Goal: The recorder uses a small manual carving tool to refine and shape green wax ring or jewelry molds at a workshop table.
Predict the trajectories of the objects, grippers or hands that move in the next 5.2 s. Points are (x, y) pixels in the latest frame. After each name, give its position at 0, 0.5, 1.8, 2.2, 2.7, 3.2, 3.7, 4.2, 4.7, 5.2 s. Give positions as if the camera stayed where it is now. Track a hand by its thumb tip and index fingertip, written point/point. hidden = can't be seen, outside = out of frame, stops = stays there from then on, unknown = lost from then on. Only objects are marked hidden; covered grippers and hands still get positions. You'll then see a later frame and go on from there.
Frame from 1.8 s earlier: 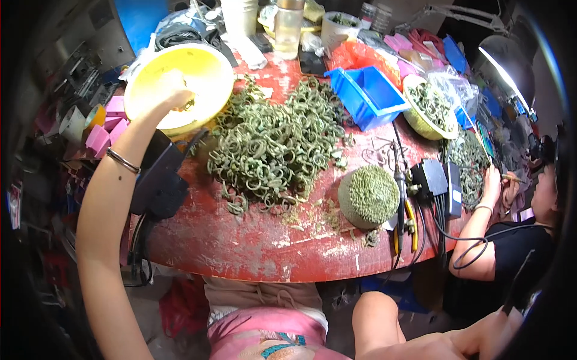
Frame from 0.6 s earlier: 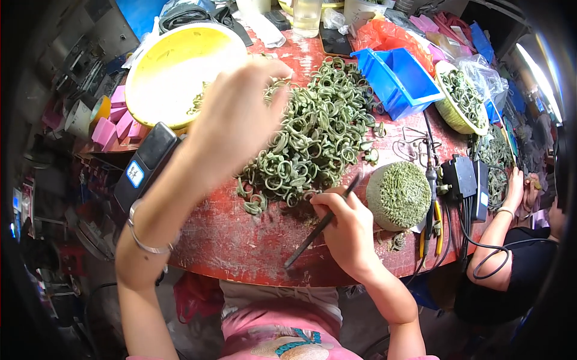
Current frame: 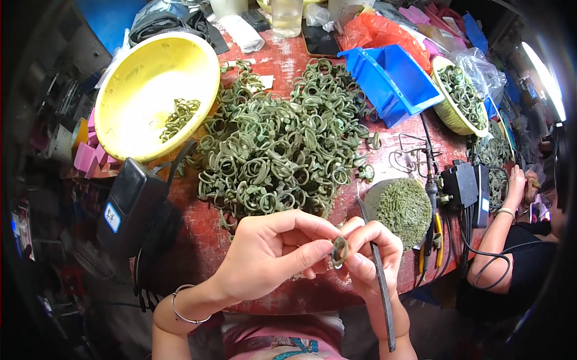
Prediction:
dark metal carving blade: (379, 270) (389, 255) (390, 272) (391, 274) (371, 284) (368, 288) (364, 289) (363, 292) (386, 287) (389, 280)
green wax ring: (339, 250) (336, 258) (331, 255) (327, 251) (326, 251) (326, 254) (328, 255) (328, 257) (330, 253) (331, 258)
left hand: (324, 248)/(334, 232) (319, 258)/(328, 235) (310, 257)/(318, 238) (311, 254)/(319, 229) (309, 255)/(320, 228) (312, 257)/(318, 234) (313, 258)/(318, 235) (318, 260)/(326, 234) (317, 259)/(317, 224) (318, 260)/(325, 234)
right hand: (350, 257)/(349, 249) (424, 255)/(363, 220) (366, 268)/(361, 253) (371, 273)/(371, 256) (340, 280)/(350, 262) (335, 280)/(345, 266) (336, 278)/(344, 264) (330, 284)/(337, 269) (360, 285)/(363, 267) (366, 284)/(369, 265)

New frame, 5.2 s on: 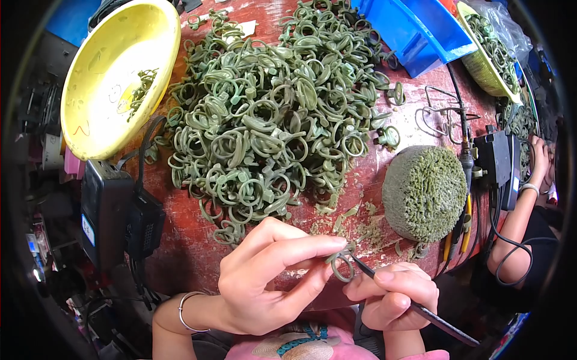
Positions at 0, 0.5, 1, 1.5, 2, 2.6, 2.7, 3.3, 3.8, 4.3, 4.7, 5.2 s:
dark metal carving blade: (413, 304) (408, 306) (405, 311) (395, 309) (410, 301) (410, 310) (411, 307) (400, 317) (379, 326) (382, 317) (403, 296) (441, 277)
green wax ring: (341, 265) (340, 271) (342, 268) (343, 266) (343, 266) (325, 250) (324, 248) (327, 253) (326, 252) (321, 253) (333, 261) (341, 269)
left hand: (324, 262)/(333, 235) (320, 266)/(334, 248) (318, 265)/(326, 253) (315, 263)/(323, 248) (321, 264)/(332, 242) (319, 256)/(308, 229) (316, 255)/(309, 226) (306, 259)/(312, 232) (309, 256)/(313, 235) (311, 259)/(302, 246) (321, 268)/(329, 232) (329, 269)/(349, 249)
right hand: (383, 311)/(390, 277) (377, 307)/(382, 275) (373, 319)/(380, 280) (350, 304)/(366, 273) (380, 310)/(382, 275) (381, 312)/(382, 278) (385, 309)/(387, 274) (375, 328)/(383, 288) (362, 315)/(361, 286) (362, 307)/(366, 278) (379, 275)/(384, 252) (442, 273)/(425, 250)

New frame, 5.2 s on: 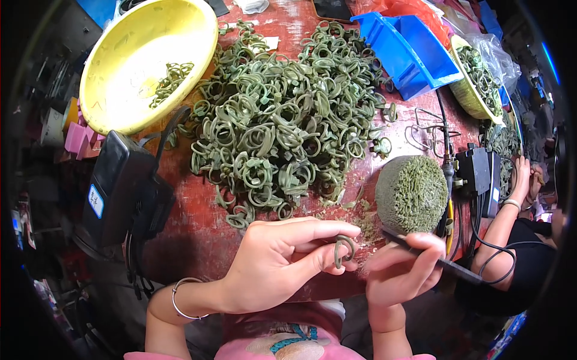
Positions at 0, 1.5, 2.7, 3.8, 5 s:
dark metal carving blade: (430, 257) (420, 276) (380, 260) (377, 259) (347, 240)
green wax ring: (343, 250) (353, 260) (350, 248) (357, 242) (300, 238)
left hand: (333, 250)/(350, 233) (333, 255)/(354, 231) (327, 252)/(341, 241) (331, 255)/(342, 242) (283, 214)/(308, 221)
right hand: (431, 252)/(414, 236) (412, 278)/(405, 257) (334, 273)/(356, 245) (337, 258)/(355, 239) (332, 211)/(342, 186)

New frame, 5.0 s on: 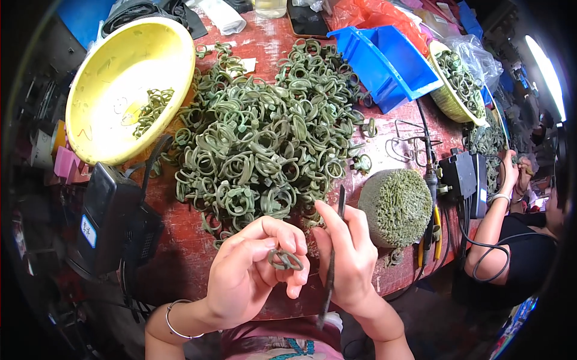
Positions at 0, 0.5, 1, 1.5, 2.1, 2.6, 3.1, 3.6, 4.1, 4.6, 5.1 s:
dark metal carving blade: (333, 256) (348, 260) (373, 263) (361, 272) (355, 285) (384, 283) (388, 290) (405, 278) (411, 284) (412, 270) (400, 280)
green wax ring: (285, 261) (285, 261) (285, 262) (277, 256) (275, 254) (281, 265) (286, 289) (285, 287) (284, 285) (283, 283) (278, 274)
green wax ring: hidden (317, 229) (341, 252) (331, 259) (328, 258) (328, 263) (331, 269) (337, 267) (341, 272) (334, 272) (336, 265)
left hand: (266, 239)/(291, 244) (296, 239)/(302, 237) (324, 263)/(328, 237) (318, 254)/(321, 239) (318, 252)/(324, 235) (317, 261)/(320, 245) (311, 273)/(319, 259) (306, 275)/(320, 273) (308, 285)/(320, 285) (318, 276)/(318, 259) (319, 267)/(323, 246)
right hand: (316, 230)/(324, 206) (328, 232)/(337, 224) (348, 235)/(350, 228) (337, 248)/(342, 228) (329, 263)/(336, 249) (359, 271)/(372, 239) (359, 284)/(353, 261) (386, 285)/(364, 261) (409, 287)/(370, 268) (395, 266)/(362, 253) (374, 283)/(362, 261)

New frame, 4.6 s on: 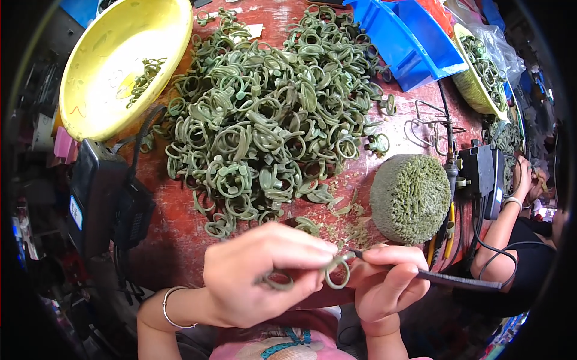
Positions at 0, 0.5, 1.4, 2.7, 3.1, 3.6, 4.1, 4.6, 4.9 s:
dark metal carving blade: (426, 275) (411, 287) (407, 305) (386, 311) (390, 307) (377, 307) (403, 308) (404, 296) (420, 295)
green wax ring: (279, 279) (273, 268) (271, 266) (278, 268) (277, 269) (281, 269) (281, 266) (286, 279) (286, 280)
green wax ring: (338, 271) (340, 262) (332, 258) (335, 258) (333, 254) (336, 258) (335, 258) (336, 262) (342, 255)
left hand: (319, 273)/(320, 255) (321, 262)/(328, 239) (311, 255)/(319, 239) (317, 260)/(323, 238) (313, 255)/(318, 234) (320, 259)/(323, 238) (322, 263)/(326, 240) (317, 265)/(326, 251) (314, 281)/(331, 262)
right hand: (407, 269)/(371, 249) (381, 288)/(371, 259) (372, 293)/(372, 266) (345, 294)/(353, 272) (364, 295)/(355, 271) (343, 295)/(345, 274) (373, 304)/(366, 282) (386, 302)/(379, 272) (397, 300)/(389, 268)

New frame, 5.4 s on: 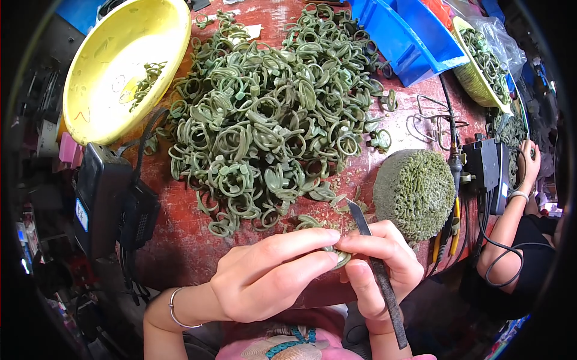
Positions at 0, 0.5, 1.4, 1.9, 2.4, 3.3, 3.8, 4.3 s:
dark metal carving blade: (379, 270) (381, 267) (409, 281) (409, 281) (414, 272) (380, 269) (404, 285) (408, 294)
green wax ring: (288, 281) (289, 283) (273, 262) (287, 273) (300, 283) (284, 272) (272, 262) (283, 284)
green wax ring: (338, 257) (339, 263) (333, 234) hidden hidden (346, 236) (340, 254) (342, 255)
left hand: (316, 259)/(327, 257) (315, 247)/(335, 241) (314, 245)/(315, 228) (316, 250)/(330, 240) (317, 249)/(329, 241) (329, 255)/(331, 242) (319, 259)/(322, 230) (321, 261)/(334, 231)
right hand: (342, 261)/(347, 236) (338, 260)/(346, 238) (379, 276)/(370, 244) (364, 259)/(358, 246) (365, 258)/(355, 243) (343, 253)/(357, 234) (372, 268)/(380, 236) (371, 292)/(373, 264)

